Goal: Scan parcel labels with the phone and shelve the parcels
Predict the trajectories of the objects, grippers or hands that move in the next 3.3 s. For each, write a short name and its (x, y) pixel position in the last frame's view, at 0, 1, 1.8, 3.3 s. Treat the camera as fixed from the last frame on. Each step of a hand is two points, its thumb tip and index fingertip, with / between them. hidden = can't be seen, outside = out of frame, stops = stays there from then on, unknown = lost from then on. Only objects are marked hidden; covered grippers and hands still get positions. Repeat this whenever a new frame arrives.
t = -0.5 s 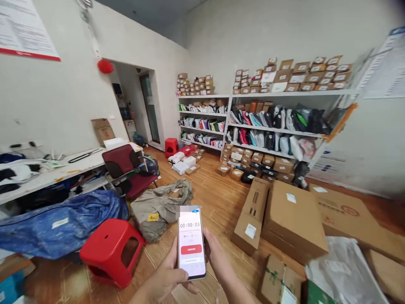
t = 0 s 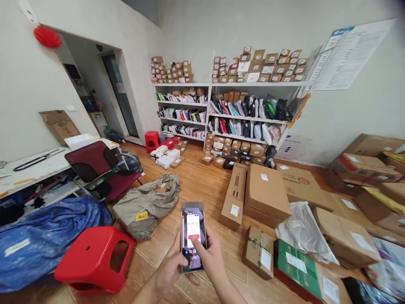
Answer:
smartphone: (193, 239) (185, 235) (204, 204) (205, 144)
left hand: (186, 264)/(184, 224) (176, 252)/(177, 223) (199, 209)/(202, 195) (202, 142)/(204, 144)
right hand: (192, 234)/(192, 228) (186, 228)/(185, 221) (206, 195)/(204, 192) (207, 142)/(205, 141)

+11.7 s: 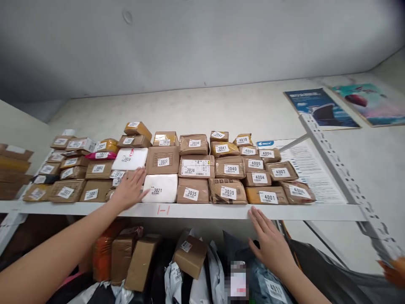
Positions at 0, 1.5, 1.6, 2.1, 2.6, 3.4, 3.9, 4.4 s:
small yellow-taped parcel 4010: (244, 140) (244, 140) (244, 140) (244, 140) (245, 138) (210, 123) (207, 130) (213, 132)
left hand: (148, 187)/(146, 171) (164, 143)/(158, 131) (184, 149)/(179, 135) (250, 148)/(242, 132) (254, 143)/(243, 133) (209, 126)/(197, 113) (208, 129)/(193, 124) (213, 125)/(198, 116)
right hand: (252, 231)/(250, 210) (258, 240)/(249, 212) (259, 242)/(249, 213) (296, 216)/(328, 192) (311, 211)/(329, 193) (317, 213)/(330, 193) (313, 213)/(327, 192) (314, 212)/(324, 194)

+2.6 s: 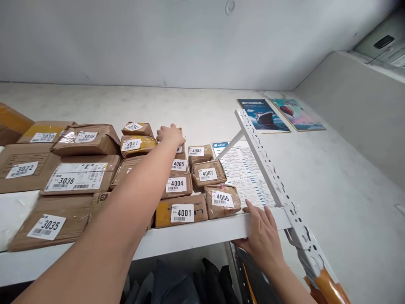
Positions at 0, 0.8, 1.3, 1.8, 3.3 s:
small yellow-taped parcel 4010: (173, 135) (106, 109) (108, 119) (104, 119) (104, 119)
small brown parcel 4008: (200, 153) (200, 153) (200, 153) (200, 153) (178, 129)
left hand: (182, 140)/(172, 128) (111, 115)/(88, 93) (118, 120)/(98, 113) (120, 114)/(95, 99) (185, 131)/(178, 120)

